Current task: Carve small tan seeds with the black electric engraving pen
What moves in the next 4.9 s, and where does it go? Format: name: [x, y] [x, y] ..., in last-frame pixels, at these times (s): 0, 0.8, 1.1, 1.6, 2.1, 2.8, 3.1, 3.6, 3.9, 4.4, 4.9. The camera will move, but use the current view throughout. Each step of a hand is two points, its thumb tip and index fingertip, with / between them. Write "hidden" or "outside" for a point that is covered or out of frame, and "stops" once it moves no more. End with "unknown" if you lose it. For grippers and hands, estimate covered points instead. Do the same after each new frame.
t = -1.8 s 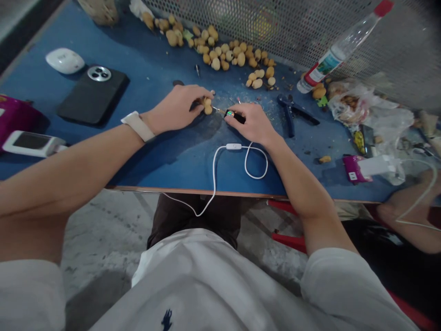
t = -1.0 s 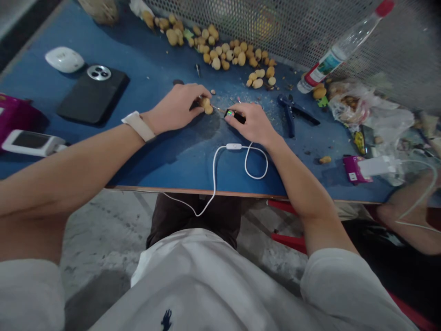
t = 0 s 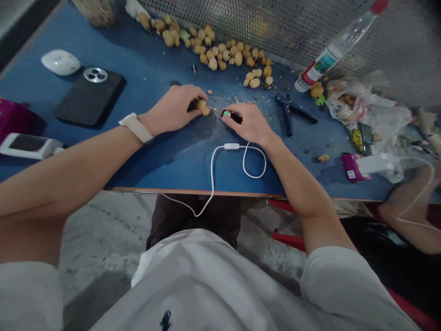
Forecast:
left hand: [209, 107]/[208, 103] [208, 105]/[209, 104] [208, 109]/[210, 105] [208, 108]/[205, 104] [209, 109]/[202, 106] [210, 114]/[208, 102] [213, 116]/[209, 103] [216, 112]/[207, 105] [213, 114]/[207, 106] [213, 111]/[206, 106] [208, 103]/[208, 101]

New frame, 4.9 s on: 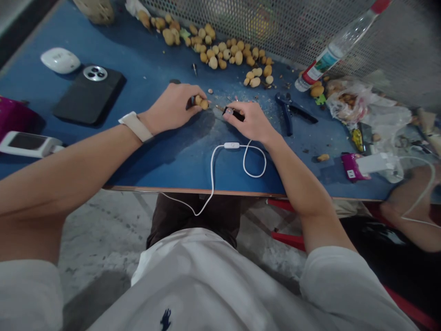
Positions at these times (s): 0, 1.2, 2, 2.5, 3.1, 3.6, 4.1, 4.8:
black electric engraving pen: [235, 114] [235, 114] [237, 121] [237, 120] [236, 119] [232, 127] [247, 114] [265, 98]
small tan gourd-shaped seed: [202, 102] [202, 102] [202, 102] [203, 102] [200, 107] [197, 105] [193, 102] [192, 98]
left hand: [208, 102]/[208, 100] [204, 101]/[207, 101] [207, 99]/[206, 101] [207, 102]/[206, 103] [205, 112]/[209, 103] [214, 126]/[211, 130] [208, 104]/[195, 115] [202, 105]/[200, 99]
right hand: [218, 114]/[222, 119] [218, 115]/[222, 118] [221, 145]/[227, 130] unknown

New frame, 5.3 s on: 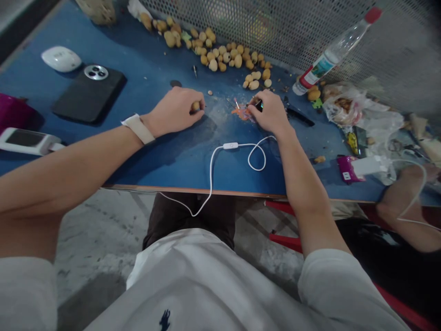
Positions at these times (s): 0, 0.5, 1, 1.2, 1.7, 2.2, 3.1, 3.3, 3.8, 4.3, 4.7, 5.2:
black electric engraving pen: [258, 106] [240, 115] [239, 117] [239, 116] [240, 114] [239, 115] [238, 122] [240, 131] [241, 131] [241, 117] [237, 117] [235, 117]
small tan gourd-shaped seed: [196, 106] [201, 111] [202, 115] [201, 115] [200, 111] [198, 108] [201, 111] [207, 109] [209, 111] stops
left hand: [207, 113]/[202, 113] [222, 121]/[221, 118] [222, 125]/[222, 123] [221, 125]/[221, 123] [221, 119]/[219, 118] [221, 114]/[221, 117] [216, 123]/[215, 112] [212, 120]/[213, 112] [215, 117]/[217, 106] [217, 115]/[211, 109] stops
right hand: [242, 106]/[247, 107] [216, 121]/[219, 120] [213, 123]/[221, 121] [213, 122]/[220, 120] [217, 119]/[221, 116] [221, 122]/[227, 119] [220, 133]/[226, 131] [224, 148]/[231, 142] [227, 150]/[231, 142] [223, 128]/[224, 121] [216, 120]/[219, 115] [215, 120]/[219, 119]

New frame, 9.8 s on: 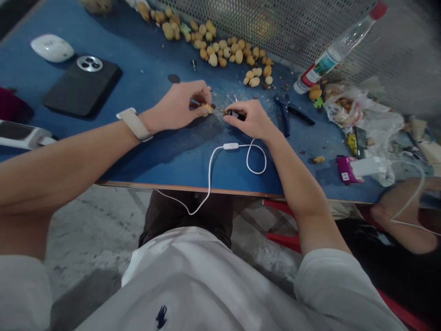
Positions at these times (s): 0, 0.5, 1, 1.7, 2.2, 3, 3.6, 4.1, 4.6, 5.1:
black electric engraving pen: [237, 115] [237, 114] [236, 113] [234, 117] [234, 115] [233, 111] [231, 110] [239, 107] [237, 108] [240, 128]
small tan gourd-shaped seed: [208, 109] [209, 109] [208, 109] [207, 111] [207, 112] [211, 112] [217, 119] [226, 118] stops
left hand: [217, 110]/[212, 106] [216, 111]/[212, 105] [214, 110]/[214, 101] [217, 111]/[216, 100] [214, 115]/[215, 104] [219, 114]/[220, 100] [220, 118]/[227, 104] [222, 111]/[225, 112] [218, 108]/[224, 108] [222, 108]/[217, 107]
right hand: [218, 117]/[221, 117] [218, 117]/[222, 118] [218, 117]/[222, 118] [214, 118]/[218, 117] [215, 119]/[217, 117] [210, 117]/[217, 109] [208, 110]/[215, 111] [214, 104]/[219, 108] [213, 106]/[219, 111] [226, 149]/[233, 143]

